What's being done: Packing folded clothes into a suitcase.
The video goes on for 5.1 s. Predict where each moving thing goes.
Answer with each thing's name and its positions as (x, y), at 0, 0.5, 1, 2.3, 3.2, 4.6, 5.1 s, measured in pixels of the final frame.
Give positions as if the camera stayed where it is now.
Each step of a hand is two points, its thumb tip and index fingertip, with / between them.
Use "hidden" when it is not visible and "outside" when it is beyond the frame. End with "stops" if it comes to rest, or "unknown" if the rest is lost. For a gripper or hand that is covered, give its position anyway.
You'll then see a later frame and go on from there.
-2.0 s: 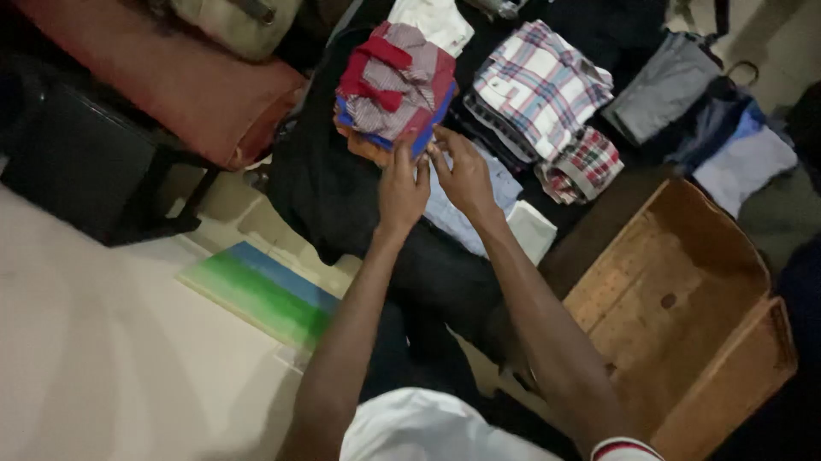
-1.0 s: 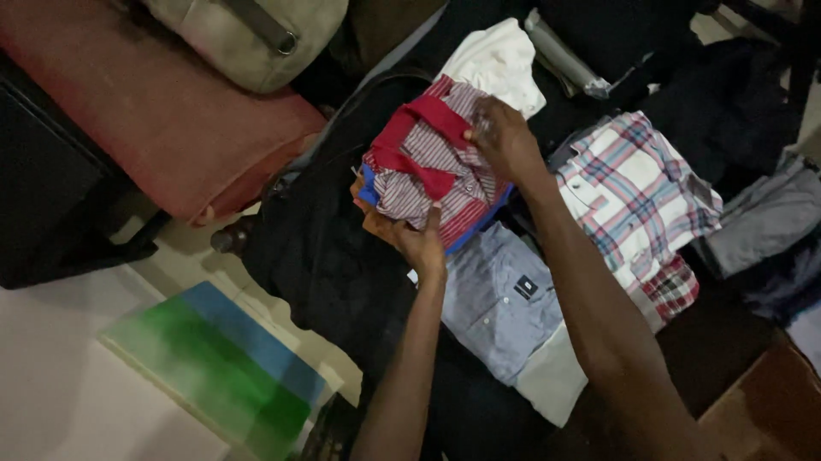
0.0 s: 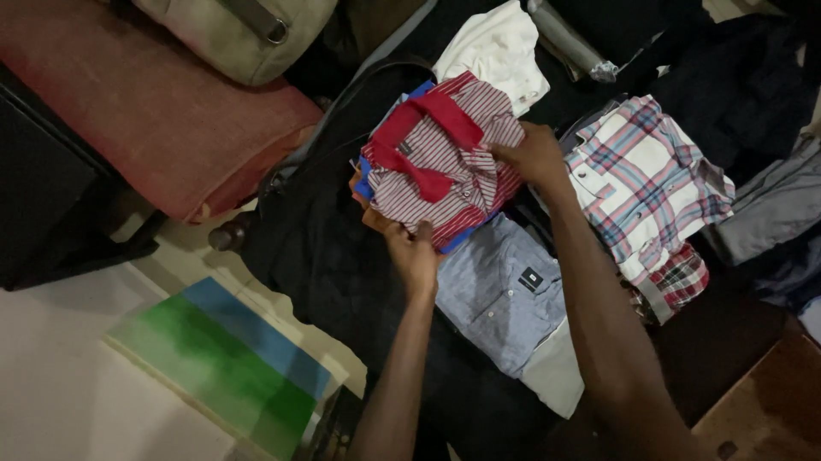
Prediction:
red and white striped polo shirt: (444, 161) (450, 166) (451, 174) (616, 279) outside outside outside
left hand: (421, 219)/(405, 218) (429, 229)/(412, 223) (422, 191)/(419, 197) (568, 278)/(567, 250) outside outside outside
right hand: (483, 150)/(502, 144) (504, 161)/(524, 151) (506, 176)/(522, 169) (686, 340)/(692, 307) outside outside outside

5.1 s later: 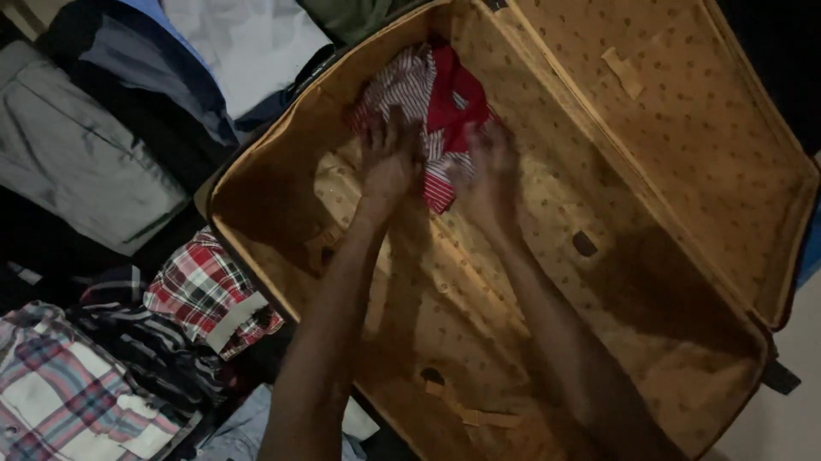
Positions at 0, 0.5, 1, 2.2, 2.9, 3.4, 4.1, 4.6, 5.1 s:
red and white striped polo shirt: (426, 113) (436, 112) (453, 112) (443, 94) stops
royal blue polo shirt: (327, 211) (327, 211) (327, 211) (327, 211) (327, 211) (327, 211) outside outside (205, 341)
left hand: (422, 163)/(418, 119) (402, 165)/(406, 158) (402, 208)/(397, 187) (268, 385)/(270, 345) outside outside outside outside outside
right hand: (448, 164)/(468, 124) (440, 127)/(469, 108) (399, 92)/(412, 90) (245, 383)/(236, 345) outside outside outside outside (133, 445)/(114, 409)

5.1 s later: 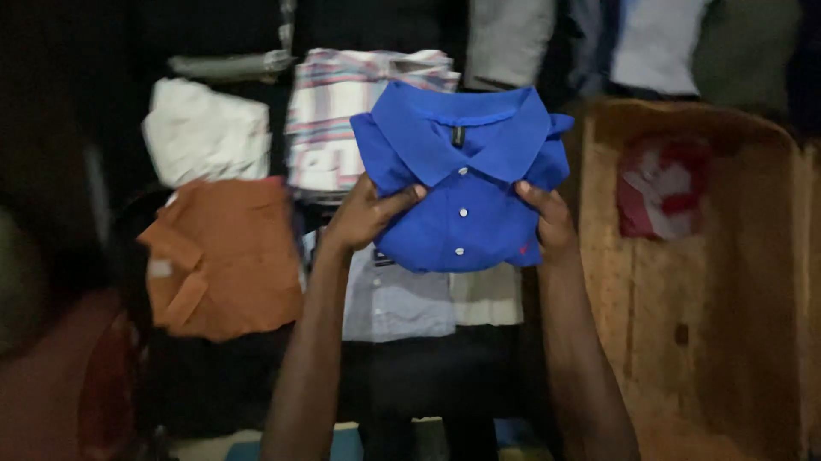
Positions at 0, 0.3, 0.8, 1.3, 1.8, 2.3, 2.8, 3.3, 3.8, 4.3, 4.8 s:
royal blue polo shirt: (462, 182) (579, 194) (674, 196) (647, 202) (647, 189) (637, 166) stops
left hand: (429, 198)/(420, 163) (593, 169)/(586, 164) (725, 165)/(763, 123) (690, 164)/(711, 140) (670, 205)/(687, 183) (724, 208)/(735, 193) (708, 153)/(715, 146) (339, 226)/(340, 218) (126, 352)/(96, 331) (188, 325)/(172, 352) (187, 319)/(192, 337)
right hand: (519, 189)/(513, 162) (650, 218)/(661, 193) (737, 244)/(735, 226) (677, 221)/(681, 221) (673, 206)/(690, 192) (702, 213)/(724, 192) (724, 156)/(702, 147) (358, 210)/(356, 220) (129, 331)/(112, 316) (154, 286)/(141, 248) (165, 250)/(171, 210)

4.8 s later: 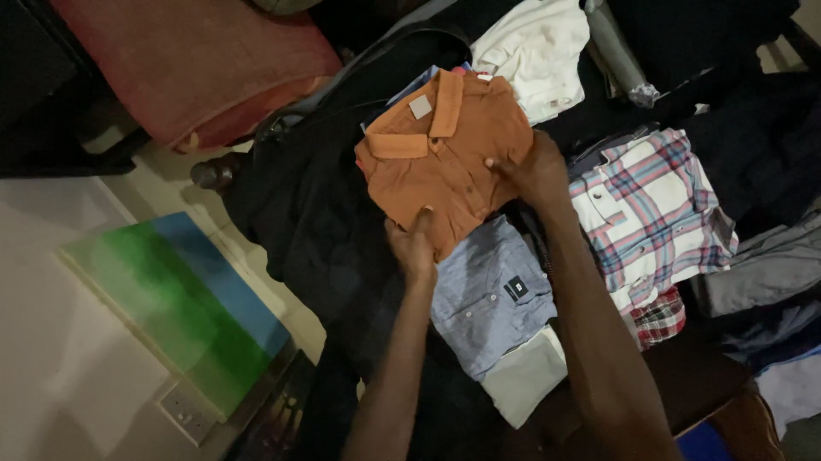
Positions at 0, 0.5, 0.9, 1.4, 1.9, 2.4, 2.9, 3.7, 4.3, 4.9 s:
orange polo shirt: (445, 160) (448, 156) (451, 159) (454, 149) (452, 153) (450, 159) (464, 201) (720, 416) outside outside
left hand: (426, 206)/(395, 207) (405, 191)/(391, 180) (404, 186)/(374, 198) (375, 165)/(372, 167) (409, 176)/(381, 193) (410, 191)/(403, 182) (393, 202)/(397, 193) (757, 385)/(724, 391) outside outside
right hand: (490, 158)/(524, 139) (512, 157)/(519, 139) (507, 163)/(513, 155) (515, 112)/(517, 117) (494, 139)/(508, 133) (500, 151)/(499, 147) (535, 202)/(529, 190) outside outside outside

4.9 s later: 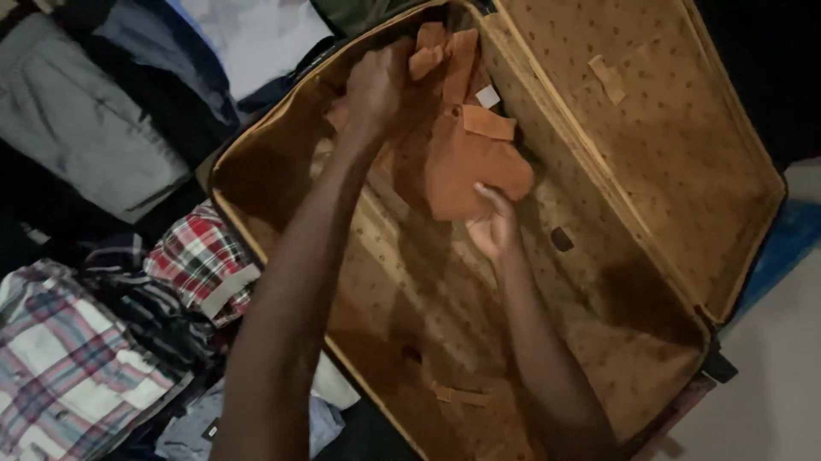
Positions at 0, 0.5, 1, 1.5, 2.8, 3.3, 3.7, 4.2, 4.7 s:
orange polo shirt: (436, 128) (420, 131) (424, 133) (383, 127) stops
left hand: (440, 75)/(412, 65) (440, 147)/(424, 105) (431, 131)/(422, 98) (428, 124)/(426, 141) outside outside outside outside outside
right hand: (483, 187)/(478, 170) (443, 168)/(466, 144) (435, 152)/(437, 128) (442, 155)/(441, 125) outside outside outside outside outside

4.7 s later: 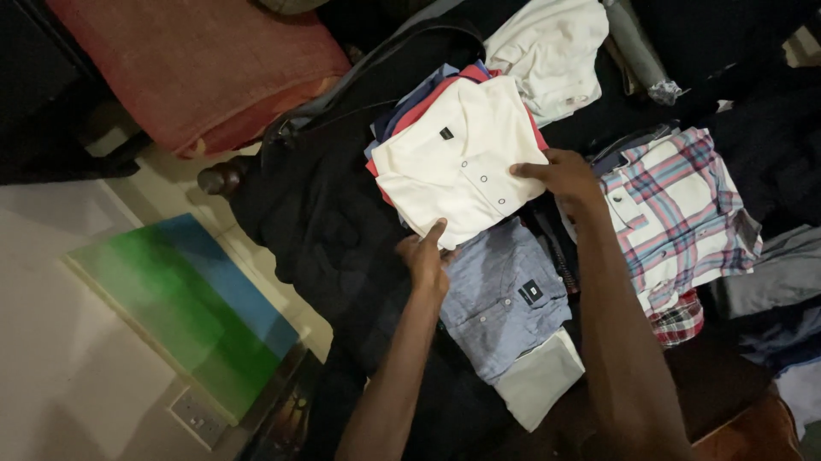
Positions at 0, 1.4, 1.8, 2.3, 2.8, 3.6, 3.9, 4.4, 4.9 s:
white polo shirt: (458, 161) (463, 229) (521, 219) (609, 359) outside outside (684, 440) (680, 436) outside
left hand: (441, 218)/(416, 235) (404, 221)/(409, 222) (446, 238)/(457, 196) (589, 342)/(589, 299) outside (740, 457)/(745, 455) (717, 419)/(706, 412) (658, 425)/(699, 434) (694, 451)/(732, 455)
right hand: (515, 168)/(531, 171) (514, 252)/(507, 233) (599, 259)/(583, 243) (660, 396)/(662, 369) outside outside outside/(632, 443) (606, 436)/(595, 434) (675, 459)/outside

